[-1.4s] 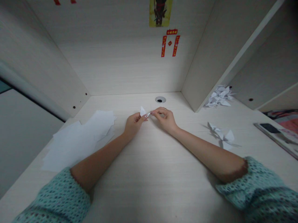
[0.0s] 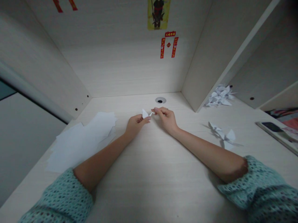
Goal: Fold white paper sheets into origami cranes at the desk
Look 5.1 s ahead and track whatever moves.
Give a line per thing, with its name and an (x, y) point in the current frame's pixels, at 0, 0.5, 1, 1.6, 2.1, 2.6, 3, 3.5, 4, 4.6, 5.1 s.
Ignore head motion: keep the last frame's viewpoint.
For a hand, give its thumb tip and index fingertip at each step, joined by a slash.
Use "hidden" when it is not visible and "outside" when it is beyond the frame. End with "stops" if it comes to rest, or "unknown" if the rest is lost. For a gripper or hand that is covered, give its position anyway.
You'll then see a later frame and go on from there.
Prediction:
left hand: (150, 118)/(149, 121) (150, 119)/(149, 121) (143, 113)/(145, 113) (143, 113)/(145, 113) (146, 115)/(146, 115) (144, 115)/(143, 114) (143, 115)/(143, 114) (144, 114)/(146, 115) (145, 115)/(146, 115) (145, 114)/(147, 116) (143, 113)/(145, 114)
right hand: (155, 109)/(152, 114) (149, 115)/(150, 118) (148, 117)/(150, 118) (148, 119)/(151, 122) stops

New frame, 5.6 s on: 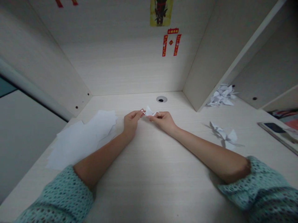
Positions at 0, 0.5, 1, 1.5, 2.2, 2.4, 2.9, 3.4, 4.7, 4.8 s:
left hand: (143, 110)/(145, 112) (143, 111)/(145, 111) (143, 111)/(145, 110) (146, 113)/(148, 114) (146, 113)/(148, 114) (146, 113)/(147, 113) (144, 112)/(146, 113) (145, 112)/(147, 114) (148, 117)/(147, 121) (148, 117)/(147, 121)
right hand: (148, 117)/(151, 122) (150, 115)/(152, 120) (150, 114)/(152, 119) (150, 115)/(152, 119) (150, 113)/(152, 118) (150, 114)/(152, 119) (156, 108)/(151, 109) (154, 110)/(152, 112) (152, 113)/(152, 117) (152, 113)/(152, 118)

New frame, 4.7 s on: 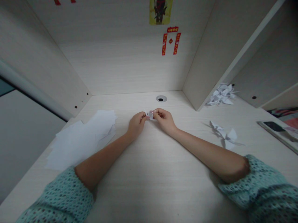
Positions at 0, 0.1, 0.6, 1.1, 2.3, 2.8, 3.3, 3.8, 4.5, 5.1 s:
left hand: (148, 116)/(146, 121) (148, 116)/(147, 121) (148, 114)/(145, 117) (149, 115)/(148, 123) (142, 111)/(142, 119) (141, 110)/(142, 118) (142, 111)/(144, 117) (143, 110)/(147, 117) (151, 117)/(149, 119) (151, 119)/(150, 121)
right hand: (152, 113)/(152, 117) (152, 113)/(152, 117) (152, 113)/(156, 119) (151, 115)/(155, 120) (154, 111)/(155, 120) (154, 110)/(156, 119) (154, 110)/(153, 115) (154, 113)/(150, 108) (153, 113)/(149, 110) (153, 114)/(149, 113)

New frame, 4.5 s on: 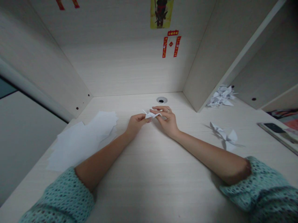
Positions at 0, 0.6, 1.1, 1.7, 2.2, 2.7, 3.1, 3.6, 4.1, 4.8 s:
left hand: (152, 118)/(150, 121) (152, 120)/(151, 122) (153, 122)/(152, 124) (153, 122)/(152, 123) (146, 116)/(146, 116) (147, 117)/(148, 118) (147, 117)/(148, 119) (146, 118)/(148, 119) (147, 117)/(147, 119) (150, 119)/(150, 121)
right hand: (154, 114)/(150, 111) (153, 115)/(150, 115) (155, 116)/(151, 115) (156, 118)/(155, 122) (155, 111)/(150, 119) (149, 118)/(149, 120) (149, 117)/(148, 122) (148, 120)/(147, 119) (148, 119)/(149, 121) (155, 110)/(155, 117)

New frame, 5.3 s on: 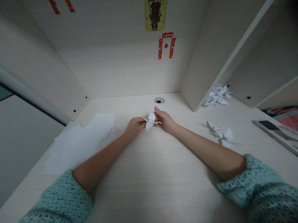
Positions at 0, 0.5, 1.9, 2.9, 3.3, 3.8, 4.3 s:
white origami paper crane: (151, 121) (148, 115) (147, 115) (150, 115) (145, 112) (146, 115) (174, 116)
left hand: (151, 123)/(152, 124) (138, 109)/(145, 120) (143, 114)/(143, 119) (149, 117)/(152, 120) (147, 115)/(150, 119) (133, 109)/(141, 119) (133, 107)/(138, 115)
right hand: (154, 108)/(157, 121) (152, 111)/(155, 121) (151, 113)/(153, 119) (152, 115)/(150, 119) (157, 108)/(153, 106) (153, 111)/(153, 114) (181, 109)/(181, 112)

